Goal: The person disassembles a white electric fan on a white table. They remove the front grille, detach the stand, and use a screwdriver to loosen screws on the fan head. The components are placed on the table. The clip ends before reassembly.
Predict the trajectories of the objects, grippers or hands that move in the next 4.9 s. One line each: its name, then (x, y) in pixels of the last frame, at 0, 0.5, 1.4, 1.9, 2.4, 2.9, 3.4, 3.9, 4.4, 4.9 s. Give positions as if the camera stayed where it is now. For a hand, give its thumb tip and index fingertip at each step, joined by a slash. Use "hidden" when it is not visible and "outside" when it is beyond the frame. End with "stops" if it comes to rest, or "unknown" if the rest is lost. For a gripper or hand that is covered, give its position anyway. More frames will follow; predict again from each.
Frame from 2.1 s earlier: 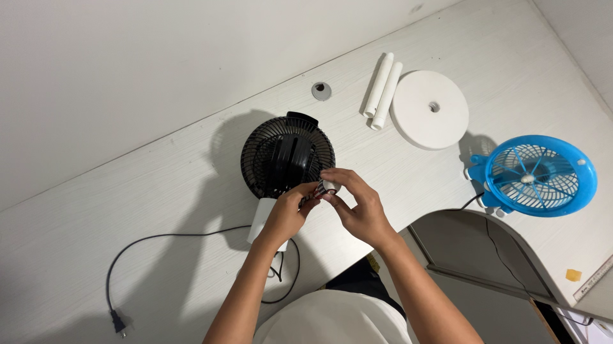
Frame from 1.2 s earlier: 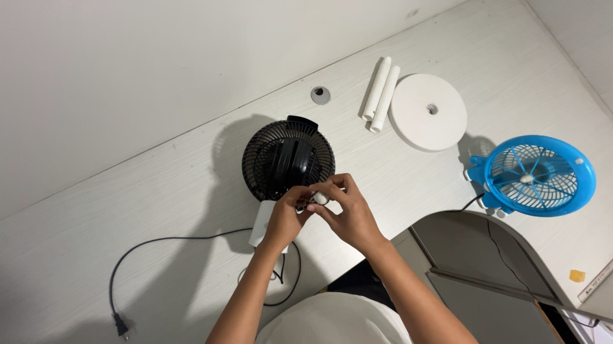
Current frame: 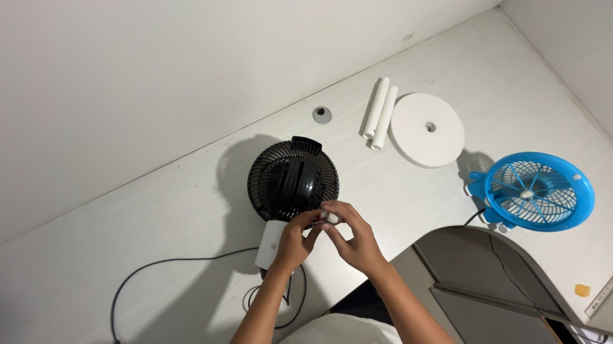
left hand: (323, 224)/(322, 212) (322, 228)/(321, 212) (314, 226)/(319, 214) (311, 223)/(315, 220) (311, 223)/(311, 218) (309, 222)/(314, 212) (315, 221)/(314, 215) (313, 223)/(315, 216) stops
right hand: (324, 226)/(323, 206) (317, 228)/(329, 201) (313, 228)/(323, 201) stops

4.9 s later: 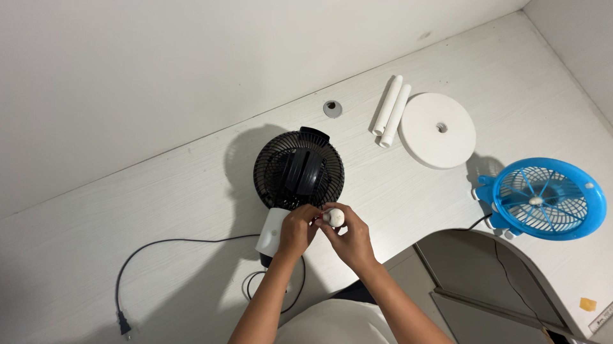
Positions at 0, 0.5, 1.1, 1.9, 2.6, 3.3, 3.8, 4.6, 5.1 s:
flag-patterned screwdriver: (329, 217) (332, 214) (348, 215) (335, 223) (333, 222) (335, 225) (338, 230) (345, 228) (379, 225)
left hand: (320, 218)/(319, 215) (329, 223)/(315, 193) (325, 225)/(321, 201) (318, 223)/(327, 221) (315, 215)/(323, 216) (320, 221)/(329, 218) (324, 224)/(329, 220) (329, 225)/(335, 223) (330, 234)/(331, 230)
right hand: (318, 222)/(327, 205) (322, 221)/(330, 201) (339, 219)/(347, 201) (328, 228)/(334, 212) (330, 232)/(321, 215) (334, 237)/(332, 214) (347, 242)/(338, 220) (347, 239)/(354, 215) (391, 228)/(408, 210)

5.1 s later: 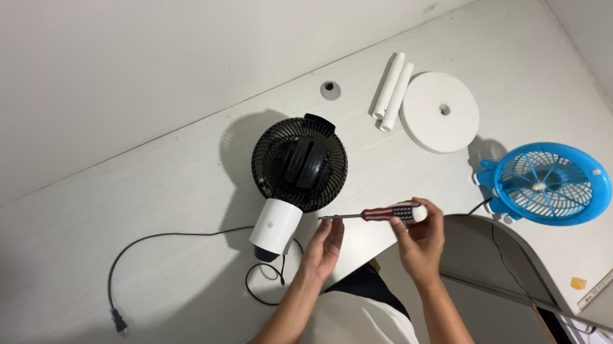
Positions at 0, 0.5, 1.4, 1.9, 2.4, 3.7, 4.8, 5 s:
flag-patterned screwdriver: (381, 214) (394, 214) (380, 246) (402, 245) (421, 222) (393, 198) (362, 192) (347, 188)
small dark screw: (319, 219) (323, 219) (329, 219) (387, 200) hidden (407, 147) stops
left hand: (330, 221)/(331, 217) (324, 221)/(322, 212) (321, 219)/(323, 219) (379, 203)/(376, 205) (393, 167)/(391, 157) (332, 198)/(306, 159) (320, 205)/(312, 161) (320, 205)/(313, 161)
right hand: (394, 218)/(412, 199) (416, 213)/(429, 200) (389, 253)/(388, 245) (395, 250)/(394, 254) (415, 224)/(412, 230) (400, 209)/(401, 198) (362, 193)/(373, 195) (353, 184)/(371, 196)

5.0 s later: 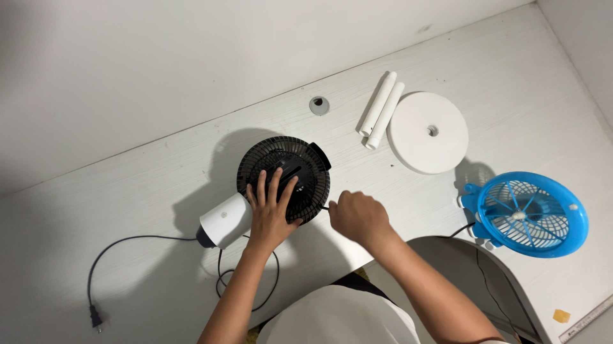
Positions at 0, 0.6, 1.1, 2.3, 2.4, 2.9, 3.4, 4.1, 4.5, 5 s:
flag-patterned screwdriver: (327, 208) hidden hidden (336, 201) (334, 205) (344, 210) (334, 204) stops
left hand: (303, 221)/(296, 179) (305, 221)/(296, 179) (305, 222)/(295, 179) (300, 223)/(288, 179) (300, 222)/(288, 179) (326, 209)/(330, 202) (323, 205)/(321, 202) stops
right hand: (332, 204)/(350, 216) (343, 220)/(335, 206) (327, 206)/(327, 200) (321, 207)/(336, 188) (328, 211)/(329, 191) (350, 219)/(331, 210) (332, 216)/(327, 198) (339, 210)/(339, 194) (346, 214)/(338, 200) (339, 212)/(339, 192)

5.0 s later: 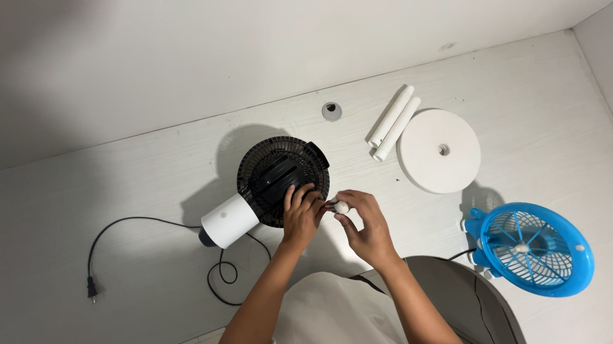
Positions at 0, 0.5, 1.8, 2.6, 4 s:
flag-patterned screwdriver: (335, 206) (336, 215) (328, 228) (325, 230) (361, 221)
left hand: (326, 205)/(323, 204) (325, 209)/(322, 206) (316, 221)/(318, 215) (320, 220)/(314, 217) (303, 222)/(314, 205)
right hand: (335, 217)/(337, 197) (326, 224)/(332, 203) (325, 240)/(321, 222) (311, 238)/(325, 212) (362, 228)/(380, 211)

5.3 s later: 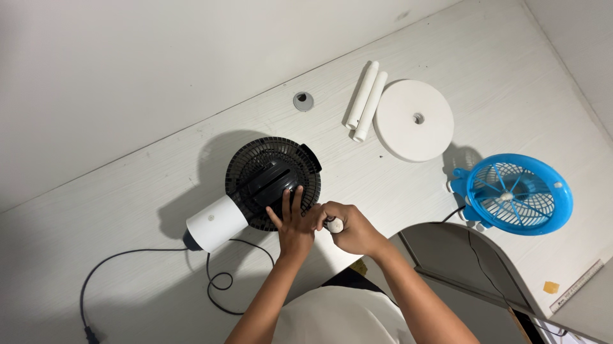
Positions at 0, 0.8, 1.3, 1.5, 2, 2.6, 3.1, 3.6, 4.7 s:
flag-patterned screwdriver: (332, 225) (327, 223) (325, 218) (326, 227) (330, 217) (332, 223) (328, 221) (330, 217) (321, 215)
left hand: (304, 219)/(319, 204) (313, 214)/(316, 208) (315, 213)/(312, 212) (315, 216)/(315, 214) (320, 213)/(314, 214) (317, 216)/(314, 213) (314, 217)/(318, 211) (317, 214)/(317, 214) (312, 214)/(313, 214)
right hand: (332, 229)/(319, 227) (322, 233)/(320, 218) (319, 230)/(317, 212) (336, 241)/(312, 226) (319, 225)/(323, 209) (323, 242)/(328, 219) (325, 235)/(318, 218) (318, 227)/(323, 207) (320, 225)/(316, 201)

